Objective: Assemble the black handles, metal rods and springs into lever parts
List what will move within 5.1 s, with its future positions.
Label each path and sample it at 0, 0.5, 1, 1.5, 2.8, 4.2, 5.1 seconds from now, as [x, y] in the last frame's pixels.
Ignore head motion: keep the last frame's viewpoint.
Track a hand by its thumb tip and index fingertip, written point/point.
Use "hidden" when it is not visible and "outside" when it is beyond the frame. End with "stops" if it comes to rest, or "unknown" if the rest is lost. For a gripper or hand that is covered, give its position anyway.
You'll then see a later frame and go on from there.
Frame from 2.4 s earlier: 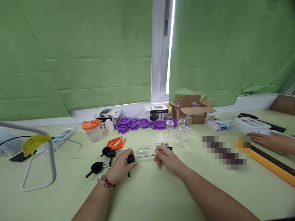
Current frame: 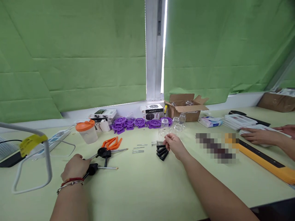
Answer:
black L-shaped handle: [164, 155] [163, 156] [159, 160] [140, 157] [137, 161] stops
metal coil spring: hidden hidden hidden hidden hidden [143, 158] [159, 144]
left hand: [91, 158]/[83, 158] [115, 148]/[115, 144] [134, 158]/[136, 154] [143, 160]/[144, 159] [137, 159]/[141, 156] [138, 162]/[139, 160] [140, 163]/[143, 156]
right hand: [165, 137]/[165, 140] [170, 156]/[164, 155] [164, 163]/[160, 160] [142, 163]/[143, 162] [161, 143]/[159, 146] [150, 158]/[146, 160] [148, 155]/[147, 156]

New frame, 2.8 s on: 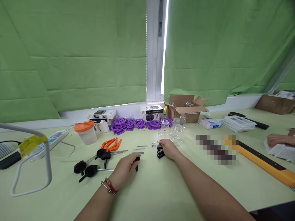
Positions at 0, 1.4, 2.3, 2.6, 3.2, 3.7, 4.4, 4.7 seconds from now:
metal coil spring: hidden [143, 160] [159, 145] [163, 141] hidden hidden hidden hidden
right hand: [161, 145]/[159, 147] [150, 160]/[146, 162] [148, 157]/[148, 157] [161, 141]/[158, 141] [157, 144]/[156, 144] [157, 145]/[155, 145] [155, 142]/[154, 143] [145, 150]/[144, 152]

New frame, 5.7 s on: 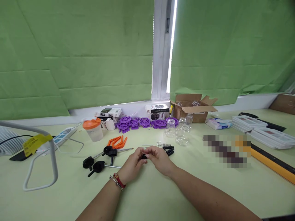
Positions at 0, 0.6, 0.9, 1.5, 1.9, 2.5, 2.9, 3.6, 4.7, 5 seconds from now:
black L-shaped handle: [143, 157] [143, 157] [142, 157] [145, 160] [141, 156] [137, 151] [147, 157] stops
left hand: [147, 160]/[148, 154] [145, 159]/[144, 156] [145, 159]/[143, 157] [144, 161]/[148, 161] [144, 159]/[148, 159] [139, 154]/[140, 153] [150, 161]/[149, 159] stops
right hand: [147, 156]/[144, 153] [147, 157]/[144, 154] [148, 158]/[144, 156] [145, 157]/[144, 159] [146, 157]/[144, 159] [151, 149]/[151, 151] [148, 149]/[146, 148] [147, 149]/[143, 148] [151, 155]/[147, 153] [149, 155]/[146, 157]

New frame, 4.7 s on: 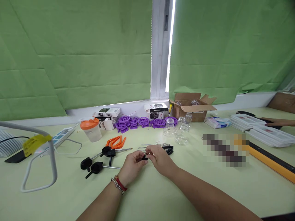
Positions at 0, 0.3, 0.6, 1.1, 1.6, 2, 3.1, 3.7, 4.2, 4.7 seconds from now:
black L-shaped handle: [144, 158] [144, 158] [143, 158] [127, 151] [124, 153] [123, 153] [122, 157] stops
black L-shaped handle: [168, 147] [168, 147] [168, 147] [168, 147] [168, 147] [168, 147] [164, 148] [163, 144] [141, 154] [141, 155]
left hand: [148, 161]/[147, 159] [148, 161]/[148, 158] [148, 160]/[145, 157] [132, 152]/[130, 152] [125, 154]/[125, 156] [126, 154]/[123, 157] [117, 147]/[117, 149] [134, 151]/[134, 149] [145, 155]/[145, 155] [145, 157]/[143, 160]
right hand: [149, 155]/[146, 153] [148, 155]/[145, 157] [147, 156]/[144, 158] [159, 144]/[154, 144] [170, 136]/[167, 136] [171, 142]/[168, 142] [169, 147]/[167, 149] [167, 145]/[165, 147] [149, 151]/[146, 153] [162, 143]/[160, 147]

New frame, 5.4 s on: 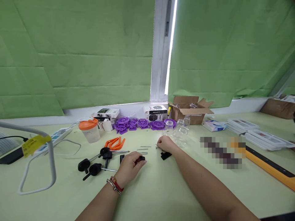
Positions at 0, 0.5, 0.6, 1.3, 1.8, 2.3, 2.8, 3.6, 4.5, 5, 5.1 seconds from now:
black L-shaped handle: [141, 158] [141, 159] [141, 160] [142, 160] [143, 163] [143, 165] [144, 163] stops
left hand: [145, 160]/[143, 163] [145, 162]/[143, 164] [145, 162]/[143, 165] [146, 163]/[143, 167] [147, 165]/[143, 169] stops
right hand: [158, 145]/[158, 147] [159, 146]/[159, 146] [159, 146]/[158, 146] [159, 144]/[158, 145] [145, 158]/[144, 160] [145, 160]/[144, 162] [153, 149]/[151, 151] [164, 147]/[163, 147] [165, 144]/[163, 145] [163, 145]/[161, 147] [161, 146]/[158, 147]

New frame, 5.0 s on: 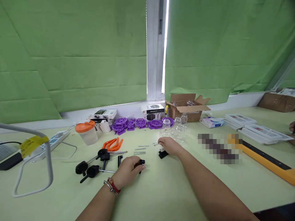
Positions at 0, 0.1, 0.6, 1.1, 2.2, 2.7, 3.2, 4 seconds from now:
metal coil spring: [155, 144] [154, 146] [145, 155] stops
small thin metal spring: hidden hidden hidden hidden hidden hidden [152, 147] [159, 149]
right hand: [161, 143]/[159, 146] [158, 145]/[156, 146] [147, 155]/[146, 155] [148, 153]/[148, 149] [146, 158]/[145, 154] [146, 157]/[147, 156] [153, 143]/[153, 140] [157, 145]/[156, 146]

